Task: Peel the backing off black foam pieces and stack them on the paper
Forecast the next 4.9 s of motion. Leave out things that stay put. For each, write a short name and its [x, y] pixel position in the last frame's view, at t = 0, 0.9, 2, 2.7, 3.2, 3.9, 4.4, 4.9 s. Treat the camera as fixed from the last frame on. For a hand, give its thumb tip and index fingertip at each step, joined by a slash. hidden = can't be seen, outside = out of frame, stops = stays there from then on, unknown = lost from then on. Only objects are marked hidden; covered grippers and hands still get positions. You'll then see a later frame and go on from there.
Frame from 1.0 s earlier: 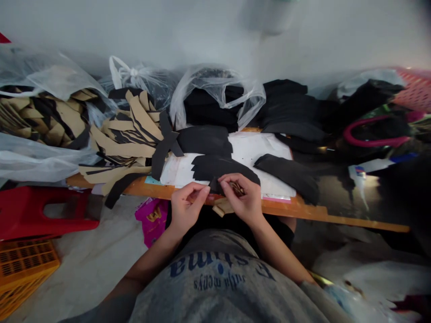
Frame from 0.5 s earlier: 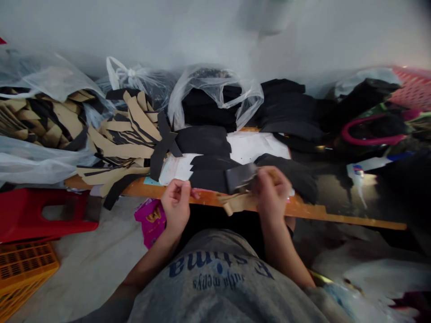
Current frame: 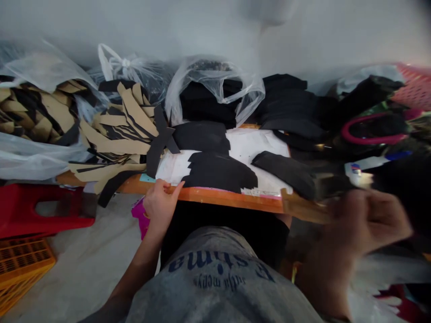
curved black foam piece: [233, 184] [219, 201] [208, 178] [210, 178] [215, 179] [220, 172] stops
curved black foam piece: [158, 147] [158, 147] [158, 147] [158, 147] [158, 147] [158, 147] [163, 141] [215, 170]
bunch of tan backing paper: [245, 207] [254, 220] [239, 212] [240, 210] [243, 209] [241, 216] [253, 217] hidden
left hand: [184, 184]/[175, 188] [194, 191]/[194, 195] [185, 176]/[183, 181] [188, 177]/[186, 181] [191, 178]/[185, 178] [191, 190]/[183, 174] [159, 157]/[147, 147] [187, 182]/[180, 166]

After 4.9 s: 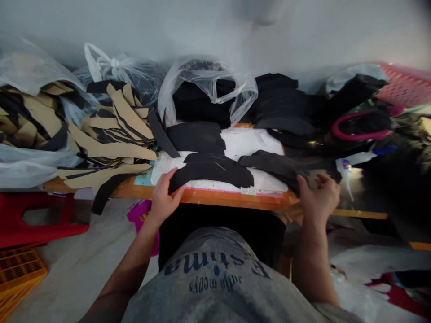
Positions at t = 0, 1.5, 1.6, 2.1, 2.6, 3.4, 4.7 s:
curved black foam piece: [210, 171] [201, 190] [201, 192] [215, 220] [215, 186] [217, 204] [221, 174]
bunch of tan backing paper: hidden [245, 231] [244, 230] [239, 229] [249, 226] [243, 221] [243, 208]
left hand: [183, 184]/[175, 168] [220, 201]/[235, 195] [222, 203]/[235, 202] [223, 208]/[230, 206] [188, 188]/[186, 186] [221, 204]/[222, 177] [198, 172]/[197, 169]

